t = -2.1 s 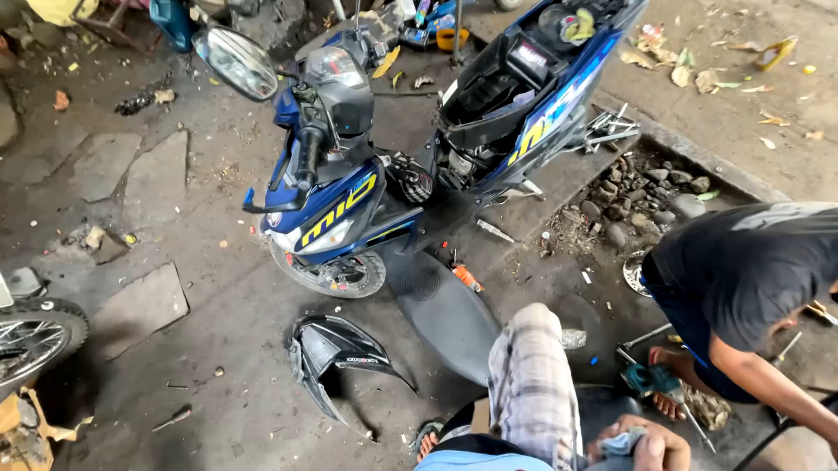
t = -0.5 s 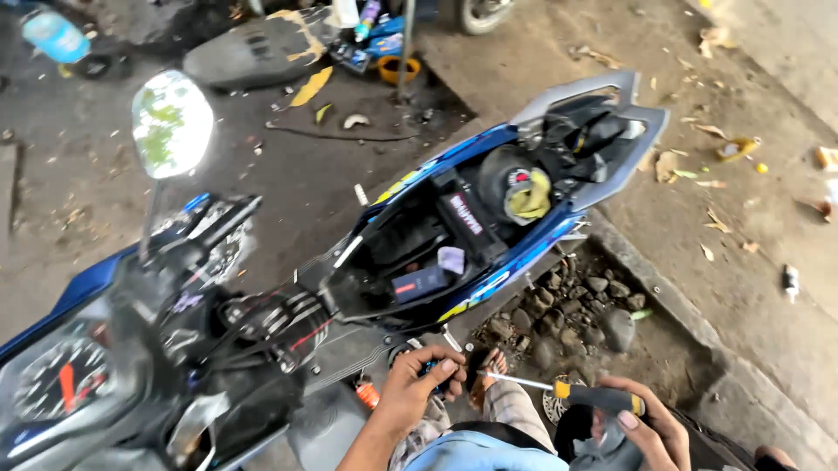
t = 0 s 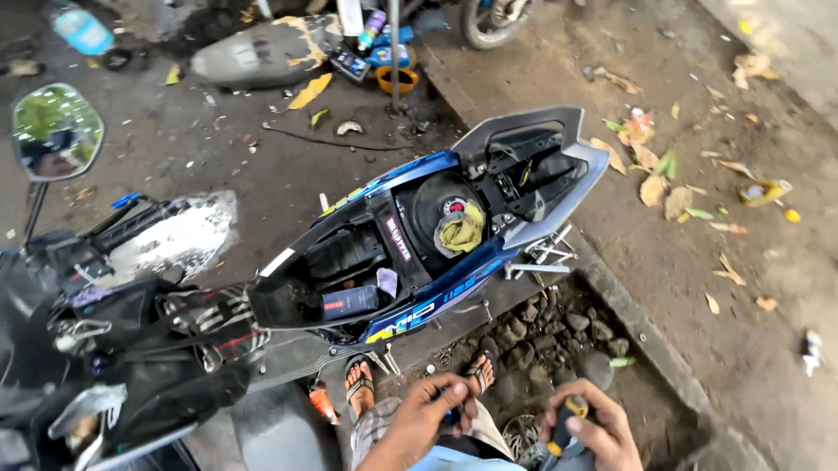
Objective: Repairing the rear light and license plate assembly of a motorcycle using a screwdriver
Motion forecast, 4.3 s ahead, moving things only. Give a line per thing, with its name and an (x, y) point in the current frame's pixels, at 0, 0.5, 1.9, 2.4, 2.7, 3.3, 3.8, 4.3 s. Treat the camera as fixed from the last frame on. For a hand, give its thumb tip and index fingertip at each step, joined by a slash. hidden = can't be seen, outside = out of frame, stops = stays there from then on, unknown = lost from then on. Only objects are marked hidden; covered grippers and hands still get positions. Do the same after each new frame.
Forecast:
yellow and black screwdriver: (560, 438) (555, 404) (521, 326) (596, 197) (604, 190) (619, 176) (623, 178) (642, 167)
grey rag: (571, 459) (570, 449) hidden hidden hidden hidden (642, 188) (657, 179)
handful of blue screws: (448, 408) (485, 420) (487, 335) (561, 229) (570, 210) (576, 195) (562, 186) hidden
left hand: (464, 384)/(475, 395) (490, 392)/(503, 382) (485, 294)/(501, 308) (556, 205)/(566, 221) (562, 184)/(577, 187) (570, 170)/(586, 170) (582, 171)/(587, 172) (559, 161)/(556, 176)
right hand: (568, 419)/(551, 405) (540, 410)/(536, 404) (504, 321)/(496, 312) (576, 210)/(570, 208) (587, 189)/(580, 183) (589, 186)/(581, 173) (604, 169)/(597, 171) (631, 135)/(625, 140)

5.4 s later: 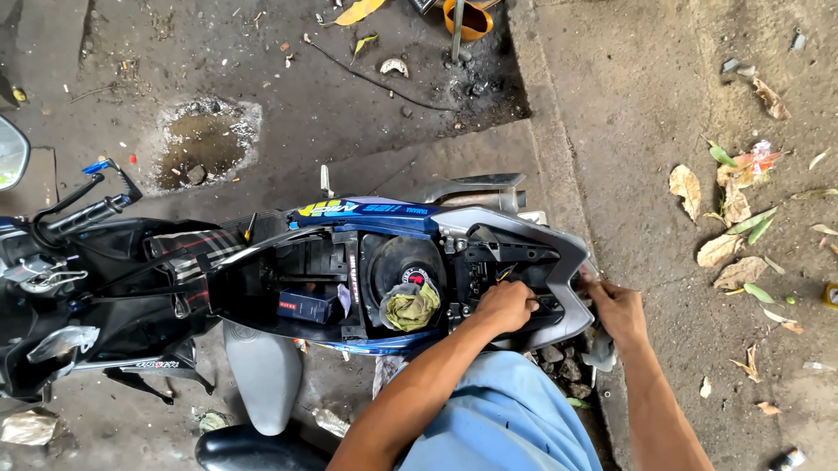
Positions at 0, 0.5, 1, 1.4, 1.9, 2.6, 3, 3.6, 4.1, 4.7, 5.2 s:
grey rag: (600, 349) (589, 353) (590, 355) (616, 360) (614, 317) (603, 309) (606, 312) (592, 305) (587, 295) (584, 295) (586, 311)
left hand: (535, 301)/(534, 301) (527, 294)/(529, 293) (530, 293)/(532, 290) (531, 290)/(534, 288) (531, 294)/(534, 295) (531, 304)/(521, 305) (540, 297)/(529, 303) (506, 294)/(512, 306) (500, 294)/(511, 306) (502, 294)/(510, 306) (516, 298)/(524, 301)
right hand: (588, 278)/(586, 293) (576, 284)/(576, 294) (582, 284)/(579, 293) (600, 294)/(598, 281) (529, 309)/(536, 317) (529, 306)/(529, 308) (534, 308)/(530, 304) (518, 315)/(532, 313) (525, 305)/(528, 319) (519, 309)/(526, 317) (487, 313)/(509, 314)

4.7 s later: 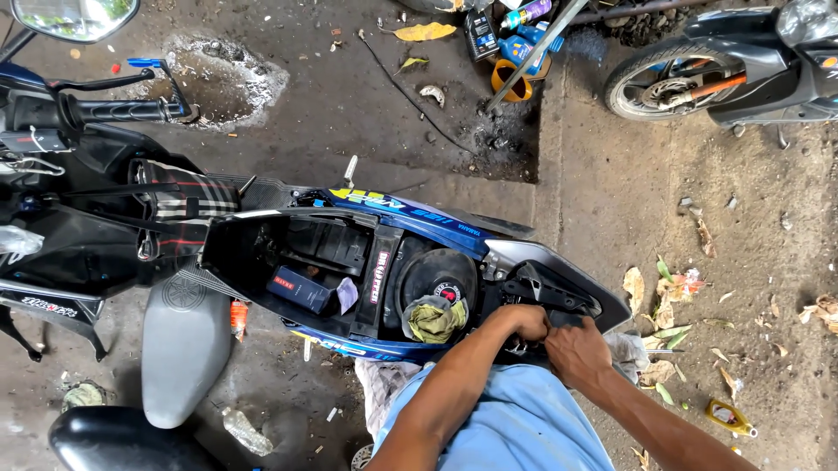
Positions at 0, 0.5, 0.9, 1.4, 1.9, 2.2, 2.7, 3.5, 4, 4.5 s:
yellow and black screwdriver: hidden hidden hidden (793, 457) (634, 389) (626, 381) (642, 383) hidden hidden hidden
grey rag: (627, 353) (661, 366) hidden hidden hidden hidden (649, 442) (668, 392) (677, 367) (649, 344)
handful of blue screws: hidden hidden hidden (559, 344) (571, 365) (568, 366) (562, 367) hidden hidden hidden
left hand: (537, 334)/(542, 347) (547, 341)/(550, 345) (558, 325)/(561, 328) (560, 316)/(583, 328) (566, 319)/(600, 343) (584, 333)/(605, 343) (593, 362)/(596, 355) (567, 321)/(573, 341) (554, 320)/(561, 321) (569, 319)/(572, 315)

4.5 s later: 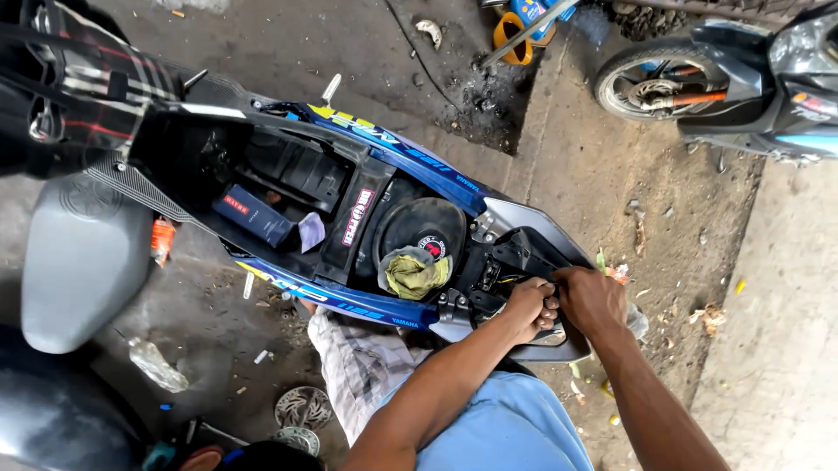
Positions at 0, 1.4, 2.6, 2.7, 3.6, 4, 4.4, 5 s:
grey rag: (635, 321) (641, 310) (638, 308) (636, 308) (633, 310) (629, 313) (633, 312) (650, 296)
right hand: (561, 286)/(552, 285) (566, 290)/(556, 275) (562, 281)/(553, 274) (560, 279)/(552, 275) (563, 278)/(557, 271) (561, 278)/(553, 269) (559, 278)/(557, 270) (562, 288)/(578, 280)

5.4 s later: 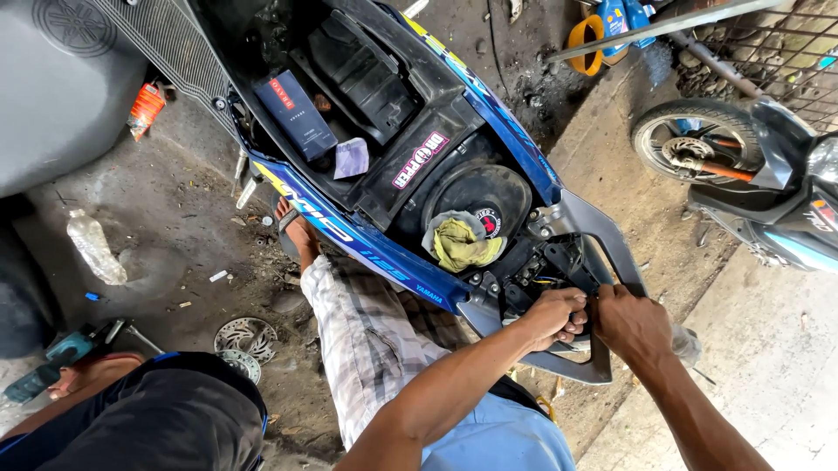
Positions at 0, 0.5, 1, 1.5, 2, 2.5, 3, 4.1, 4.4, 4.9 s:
yellow and black screwdriver: (681, 351) (679, 357) (686, 361) (689, 347) (732, 363) (705, 352) (706, 345) (697, 331) (689, 334) (690, 337)
grey rag: (685, 344) (682, 343) (689, 345) (704, 395) (738, 454) hidden hidden hidden (822, 426) (827, 427)
left hand: (585, 303)/(590, 301) (580, 306)/(585, 306) (576, 299)/(571, 302) (578, 297)/(571, 299) (572, 298)/(577, 296) (581, 299)/(588, 298) (577, 298)/(583, 296) (564, 286)/(568, 289) (564, 286)/(566, 287) (569, 283)/(583, 285)
right hand: (597, 313)/(611, 309) (601, 313)/(607, 307) (606, 318)/(607, 306) (712, 300)/(709, 315) (740, 389)/(784, 371) (704, 372)/(728, 360) (707, 364)/(719, 356) (701, 336)/(708, 343) (701, 340)/(714, 362) (710, 346)/(716, 362)

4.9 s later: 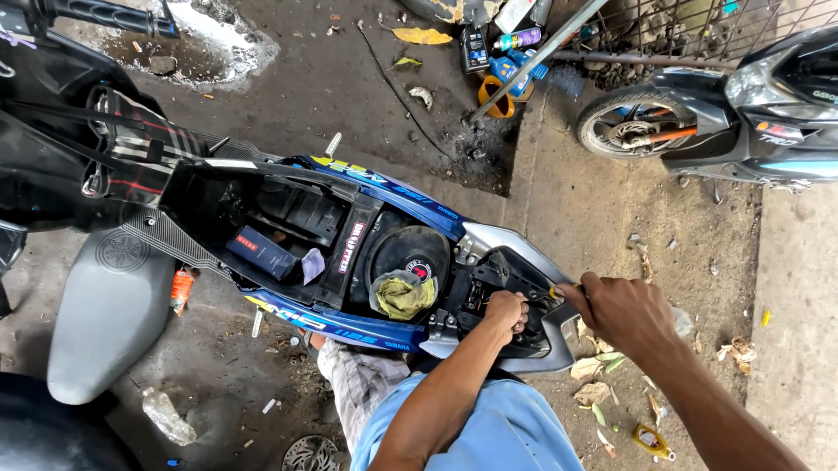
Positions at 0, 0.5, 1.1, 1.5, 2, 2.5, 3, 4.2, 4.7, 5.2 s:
yellow and black screwdriver: (558, 293) (556, 288) (548, 296) (586, 286) (673, 355) (591, 362) (585, 360) hidden hidden hidden
grey rag: (681, 321) (663, 315) (642, 309) (662, 350) (688, 402) (603, 380) (596, 377) hidden hidden hidden
left hand: (519, 290)/(534, 287) (519, 290)/(533, 289) (520, 289)/(530, 292) (521, 291)/(526, 294) (521, 286)/(522, 294) (518, 287)/(524, 294) (520, 285)/(526, 293) (516, 329)/(516, 335) (519, 297)/(522, 296) (525, 319)/(516, 302)
right hand: (567, 294)/(593, 304) (565, 299)/(574, 298) (549, 311)/(570, 309) (569, 291)/(589, 287) (678, 345)/(670, 332) (565, 326)/(572, 342) (567, 326)/(571, 340) unknown

